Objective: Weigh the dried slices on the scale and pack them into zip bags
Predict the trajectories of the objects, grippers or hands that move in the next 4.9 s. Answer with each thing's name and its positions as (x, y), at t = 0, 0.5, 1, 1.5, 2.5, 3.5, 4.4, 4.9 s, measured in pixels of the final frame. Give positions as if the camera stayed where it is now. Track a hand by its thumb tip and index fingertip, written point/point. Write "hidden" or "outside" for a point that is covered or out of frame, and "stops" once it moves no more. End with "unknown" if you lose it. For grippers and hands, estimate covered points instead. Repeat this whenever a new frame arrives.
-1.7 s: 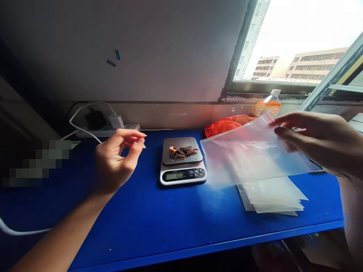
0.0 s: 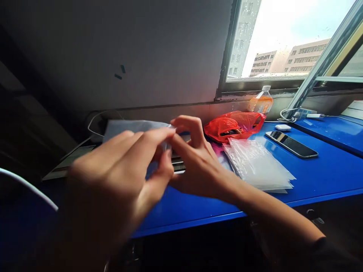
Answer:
clear zip bag: (133, 132) (151, 156) (142, 160) (141, 167) (143, 155) (139, 151) (144, 172) (151, 182)
bunch of brown dried slices: (184, 147) (184, 147) (179, 148) (180, 145) (167, 139) hidden (151, 180) (156, 190)
left hand: (164, 152)/(168, 131) (168, 165)/(175, 129) (163, 162)/(154, 125) (159, 183)/(162, 141) (164, 159)/(149, 124) (162, 152)/(141, 122) (148, 141)/(146, 143) (162, 147)/(161, 149)
right hand: (164, 166)/(157, 142) (173, 143)/(175, 137) (175, 154)/(176, 146) (181, 150)/(179, 146) (163, 122)/(156, 131) (155, 147)/(157, 152) (169, 148)/(164, 136) (163, 150)/(158, 141)

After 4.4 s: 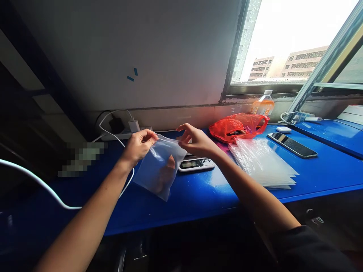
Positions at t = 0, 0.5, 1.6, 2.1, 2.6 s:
clear zip bag: (159, 166) (165, 175) (143, 155) (141, 157) (141, 158)
bunch of brown dried slices: (165, 174) (171, 182) (148, 164) hidden hidden
left hand: (161, 138)/(158, 140) (175, 143)/(173, 145) (142, 129)/(142, 129) (163, 155)/(159, 147) (163, 155)/(159, 147)
right hand: (181, 144)/(176, 133) (175, 146)/(171, 138) (236, 146)/(228, 145) unknown

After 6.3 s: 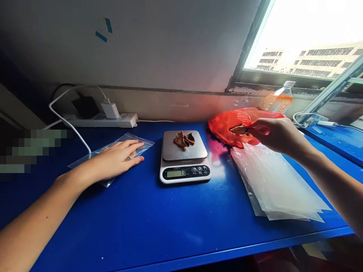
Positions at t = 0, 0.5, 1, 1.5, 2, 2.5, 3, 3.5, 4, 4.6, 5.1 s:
dark dried slice: hidden hidden hidden (259, 124) (187, 142) (189, 145) stops

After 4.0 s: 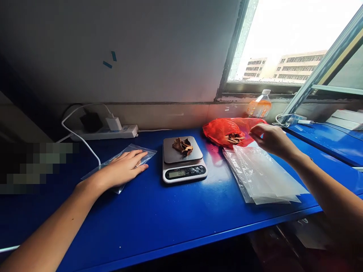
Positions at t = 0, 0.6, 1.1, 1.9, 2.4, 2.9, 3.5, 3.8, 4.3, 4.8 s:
clear zip bag: hidden (269, 171) (267, 172) (160, 215) (146, 229) (116, 196) (118, 215) (124, 220) (131, 199) (138, 183)
left hand: (148, 164)/(146, 152) (148, 164)/(147, 152) (148, 164)/(148, 152) (153, 159)/(157, 147) (158, 175)/(155, 166) (149, 159)/(153, 168) (147, 165)/(152, 158) (146, 168)/(151, 158) (158, 205)/(168, 148) (160, 194)/(165, 144)
right hand: (251, 137)/(250, 137) (252, 150)/(250, 149) (247, 151)/(245, 151) (176, 155)/(177, 146) (162, 169)/(167, 166) (169, 165)/(170, 162) (153, 178)/(154, 168) (152, 201)/(146, 171) (142, 190)/(137, 164) (152, 178)/(137, 152)

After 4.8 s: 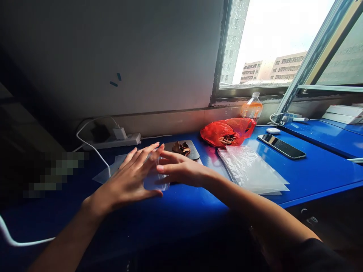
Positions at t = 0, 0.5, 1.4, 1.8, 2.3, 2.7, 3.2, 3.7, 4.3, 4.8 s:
clear zip bag: (142, 178) (135, 176) (136, 184) (139, 178) (137, 175) (133, 187) (146, 200) (133, 190) (100, 150) (121, 160)
bunch of brown dried slices: (181, 148) (180, 149) (162, 162) (150, 170) (132, 183) (128, 196) (137, 211) (125, 202) (105, 162) hidden
left hand: (162, 192)/(164, 147) (156, 179)/(149, 141) (160, 187)/(156, 144) (163, 179)/(154, 143) (137, 153)/(131, 131) (133, 150)/(126, 144) (160, 163)/(153, 154) (141, 150)/(128, 154) (94, 120)/(75, 122) (144, 150)/(145, 147)
right hand: (152, 172)/(140, 154) (172, 150)/(183, 138) (151, 173)/(156, 170) (139, 145)/(153, 146) (157, 161)/(162, 167) (156, 168)/(156, 156) (159, 166)/(162, 157) (153, 163)/(150, 158) (167, 164)/(160, 165) (235, 131)/(229, 132)

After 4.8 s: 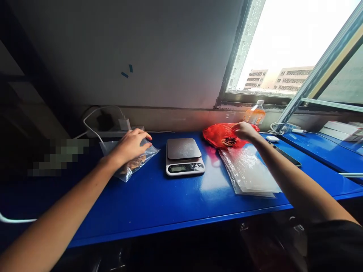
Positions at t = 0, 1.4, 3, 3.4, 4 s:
left hand: (147, 142)/(149, 139) (152, 150)/(155, 150) (147, 141)/(150, 141) (150, 144)/(151, 145) (159, 149)/(161, 151)
right hand: (236, 134)/(231, 134) (189, 146)/(187, 145) (238, 134)/(231, 135) (228, 140)/(228, 140) (230, 130)/(228, 129)

